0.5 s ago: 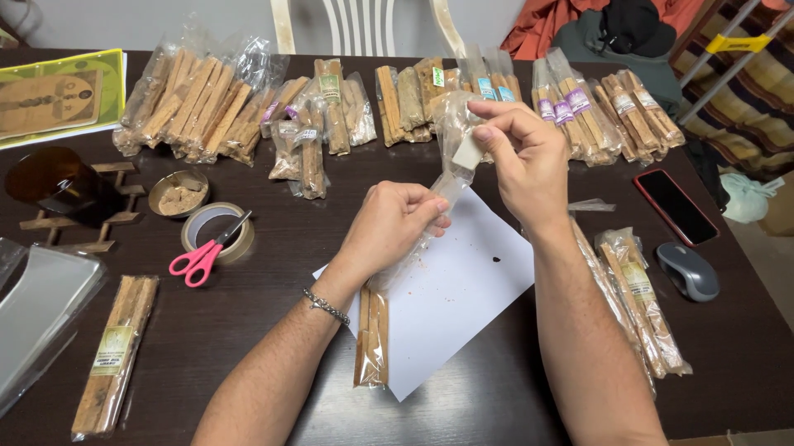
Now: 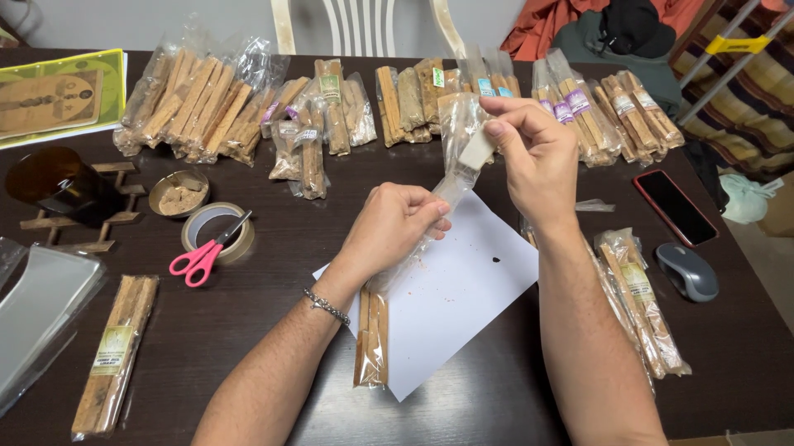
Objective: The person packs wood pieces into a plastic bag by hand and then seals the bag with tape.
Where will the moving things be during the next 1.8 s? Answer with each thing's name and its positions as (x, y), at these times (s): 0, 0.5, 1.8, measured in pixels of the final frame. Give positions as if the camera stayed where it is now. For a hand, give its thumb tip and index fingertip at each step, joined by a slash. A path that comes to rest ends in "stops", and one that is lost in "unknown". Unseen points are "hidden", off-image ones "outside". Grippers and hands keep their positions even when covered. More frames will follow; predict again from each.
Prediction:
empty clear plastic bag: (449, 186) (453, 185) (291, 318)
yellow-green label sticker: (478, 147) (487, 145) (500, 370)
left hand: (444, 207)/(448, 214) (443, 209)/(449, 216) (461, 333)/(470, 339)
right hand: (487, 118)/(486, 132) (503, 109)/(501, 126) (530, 356)/(398, 199)

